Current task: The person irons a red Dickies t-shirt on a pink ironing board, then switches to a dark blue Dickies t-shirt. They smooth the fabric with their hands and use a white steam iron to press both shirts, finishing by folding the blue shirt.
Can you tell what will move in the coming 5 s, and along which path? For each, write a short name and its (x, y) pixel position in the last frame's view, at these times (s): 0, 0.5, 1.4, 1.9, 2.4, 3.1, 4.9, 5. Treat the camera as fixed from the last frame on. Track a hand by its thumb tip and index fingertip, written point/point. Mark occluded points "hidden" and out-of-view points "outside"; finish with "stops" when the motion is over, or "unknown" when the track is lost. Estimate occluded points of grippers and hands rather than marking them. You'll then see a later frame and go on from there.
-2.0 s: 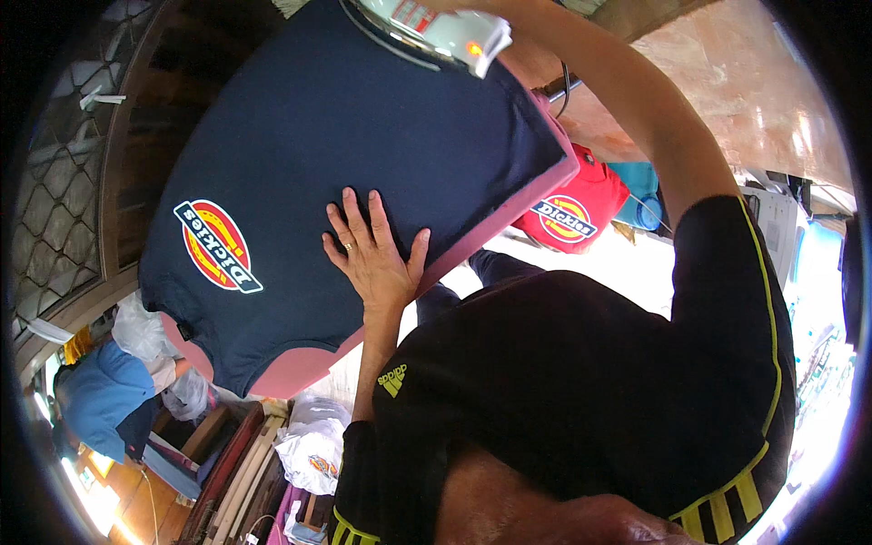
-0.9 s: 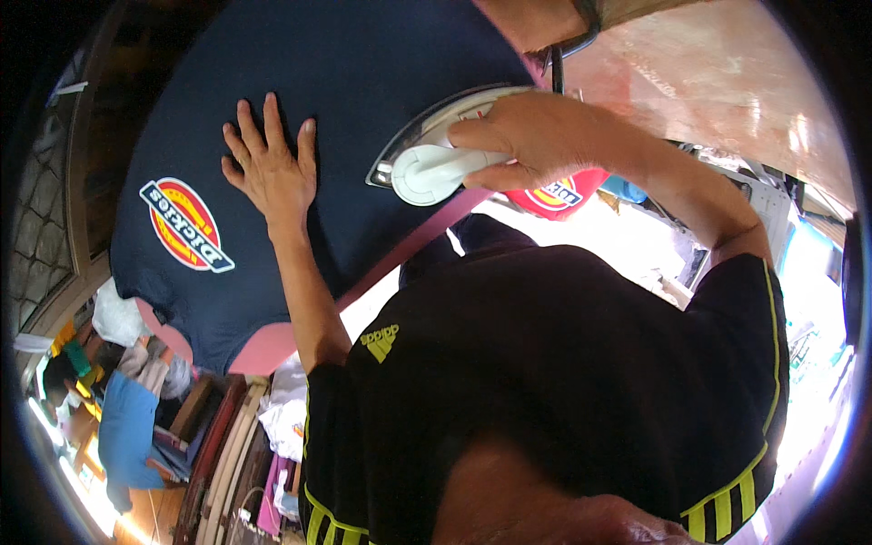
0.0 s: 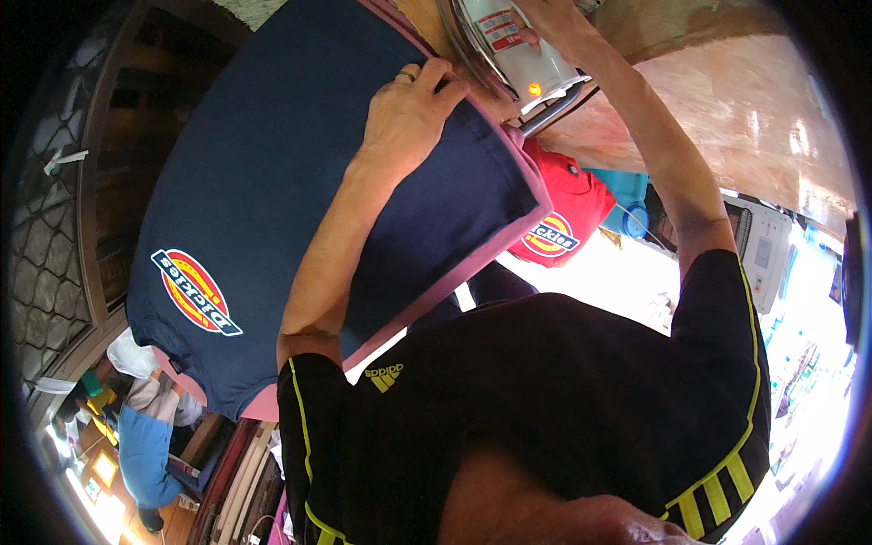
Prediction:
dark blue sleeveless Dickies shirt: (307, 191) (291, 210) (294, 243) (294, 243) (278, 232) (318, 299) (287, 270) (288, 268)
left hand: (443, 99)/(461, 85) (413, 103)/(414, 87) (364, 183)/(343, 164) (282, 365)/(263, 360) (248, 396)/(235, 380) (268, 431)/(263, 426) (173, 356)/(171, 361) (177, 357)/(177, 363)
right hand: outside (426, 112)/(407, 96) (522, 166)/(506, 155) (541, 157)/(532, 103) (548, 188)/(513, 169) (591, 264)/(586, 256) (176, 320)/(165, 316) (173, 327)/(161, 325)

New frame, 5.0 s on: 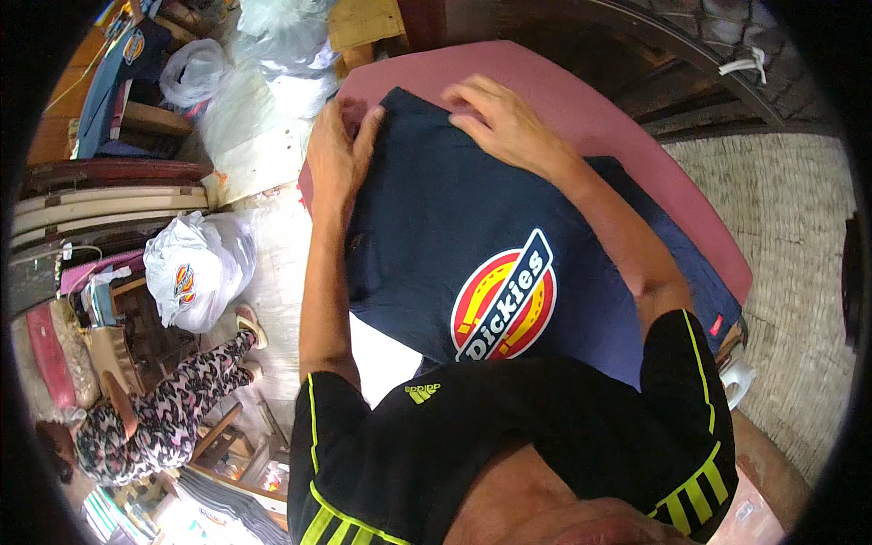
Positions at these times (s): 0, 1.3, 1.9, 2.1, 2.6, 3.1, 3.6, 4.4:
dark blue sleeveless Dickies shirt: (531, 259) (535, 287) (556, 289) (554, 289) (551, 277) stops
white steam iron: (736, 381) (736, 381) (736, 381) (736, 381) (736, 381) (705, 393) (658, 428) (702, 345)
left hand: (387, 112)/(362, 105) (587, 209)/(601, 177) (598, 216)/(613, 176) (595, 210)/(611, 174) (699, 322)/(721, 302) (702, 318)/(724, 296) (707, 307)/(724, 292) (710, 253)/(720, 249)
right hand: (458, 115)/(453, 90) (599, 147)/(604, 137) (728, 298)/(733, 288) (731, 291)/(735, 286) (742, 302)/(750, 300) (732, 380)/(732, 376) (666, 432)/(679, 426) (730, 329)/(731, 331)

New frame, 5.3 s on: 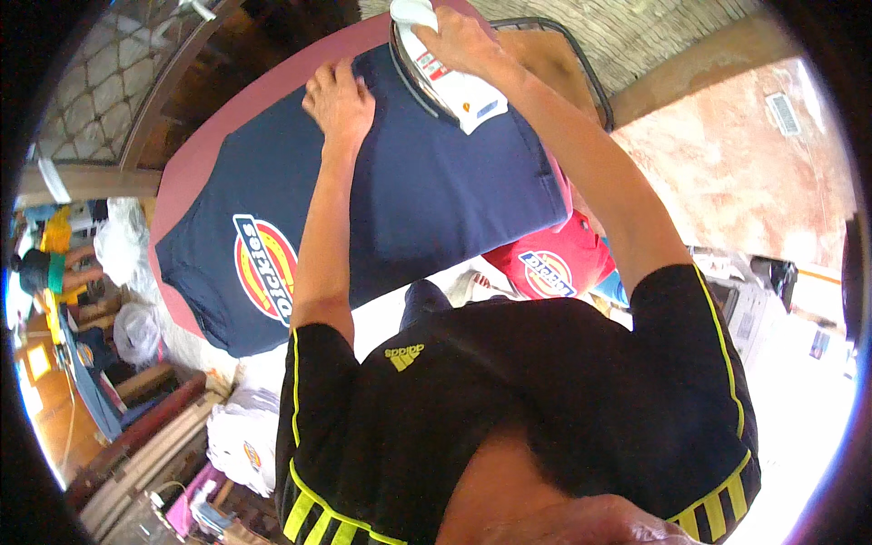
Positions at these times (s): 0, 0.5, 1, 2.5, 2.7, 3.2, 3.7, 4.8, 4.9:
white steam iron: (443, 71) (439, 110) (396, 40) (266, 118) (274, 120) (281, 136) (301, 136) (403, 151) (449, 148)
left hand: (365, 72)/(352, 52) (292, 102)/(285, 83) (240, 144)/(223, 148) (238, 139)/(235, 136) (236, 138)/(229, 136) (232, 138)/(225, 138) (246, 183)/(218, 174) stops
right hand: (419, 27)/(443, 22) (416, 82)/(435, 68) (399, 32)/(401, 22) (254, 106)/(268, 89) (259, 105)/(269, 87) (268, 124)/(283, 104) (270, 121)/(291, 98) (397, 138)/(404, 114) (452, 134)/(462, 111)

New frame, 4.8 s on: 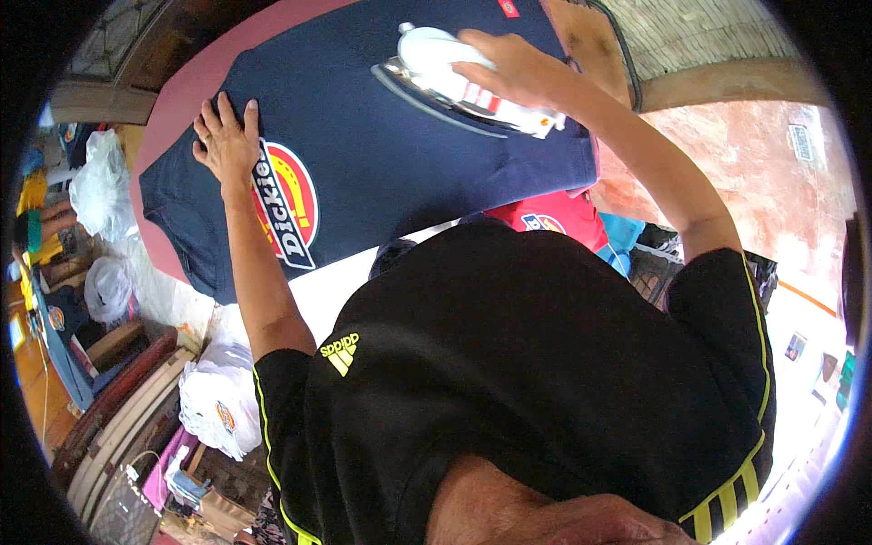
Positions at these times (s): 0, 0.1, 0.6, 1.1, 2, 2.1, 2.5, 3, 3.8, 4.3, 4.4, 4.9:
dark blue sleeveless Dickies shirt: (375, 157) (375, 157) (375, 157) (375, 157) (375, 157) (375, 157) (375, 157) (375, 157) (375, 157) (375, 157) (375, 157) (368, 132)
white steam iron: (463, 86) (509, 94) (545, 46) (396, 38) (191, 120) (178, 133) (157, 169) (152, 175) (153, 173) (168, 145) (161, 150) (216, 25)
left hand: (252, 103)/(221, 91) (252, 103)/(220, 92) (248, 111)/(215, 101) (242, 112)/(214, 102) (144, 172)/(147, 177) (144, 173)/(147, 179) (158, 203)/(157, 210) (157, 210)/(157, 216) (157, 208)/(157, 216) (156, 206)/(156, 212) (155, 204)/(156, 211) (155, 164)/(152, 181)
right hand: (458, 71)/(464, 51) (513, 81)/(522, 62) (553, 11)/(557, 15) (378, 11)/(381, 5) (183, 111)/(184, 95) (166, 129)/(168, 112) (139, 172)/(140, 152) (135, 182)/(140, 160) (132, 179)/(134, 160) (149, 144)/(156, 125) (142, 151)/(144, 135) (183, 23)/(205, 4)

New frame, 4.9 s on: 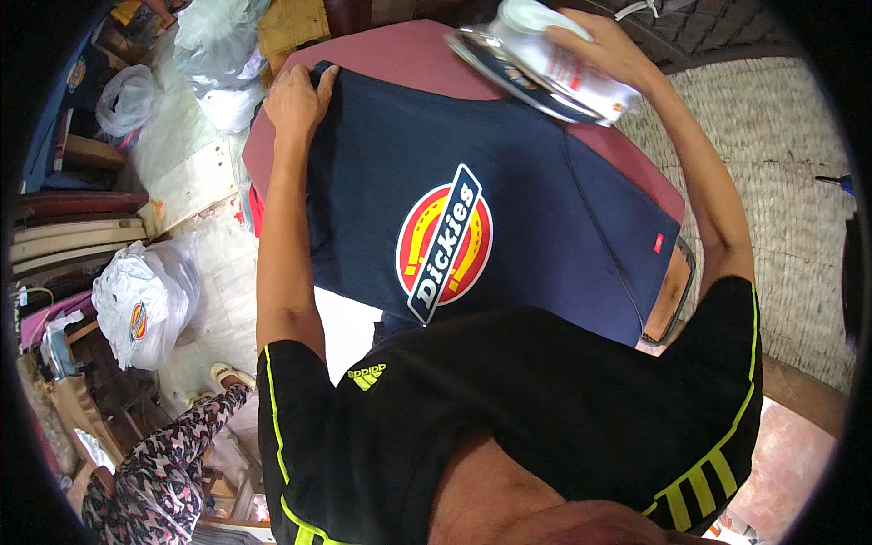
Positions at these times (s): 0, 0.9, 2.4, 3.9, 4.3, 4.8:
dark blue sleeveless Dickies shirt: (497, 225) (492, 243) (489, 236) stops
white steam iron: (545, 65) (499, 132) (368, 100) (608, 152) (566, 228) (553, 215)
left hand: (329, 70)/(303, 78) (316, 69)/(301, 74) (291, 109)/(284, 110) (613, 300)/(625, 266) (543, 323)/(540, 315) (465, 210)/(432, 171)
right hand: (542, 33)/(551, 33) (501, 117)/(514, 105) (334, 68)/(364, 55) (618, 87)/(615, 104) (569, 202)/(572, 186) (556, 190)/(563, 176)

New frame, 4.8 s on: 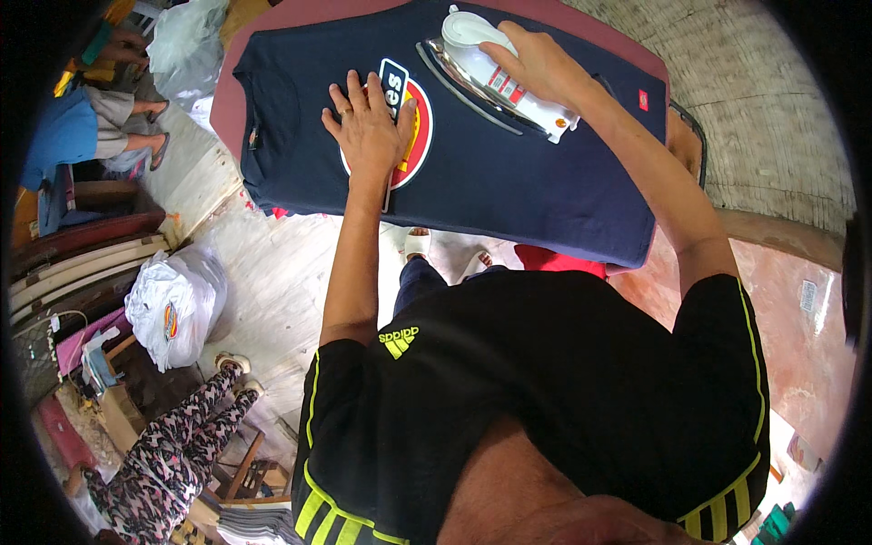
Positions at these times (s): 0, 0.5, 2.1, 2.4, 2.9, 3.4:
white steam iron: (497, 78) (491, 57) (641, 98) (648, 140) (701, 189) (694, 181)
left hand: (411, 102)/(370, 76) (422, 98)/(386, 71) (515, 111)/(496, 65) (510, 117)/(495, 75) (519, 242)/(517, 230) (457, 245)/(454, 237)
right hand: (484, 47)/(497, 42) (492, 28)/(510, 30) (624, 63)/(628, 65) (639, 122)/(643, 115) (716, 168)/(710, 181) (711, 163)/(709, 162)

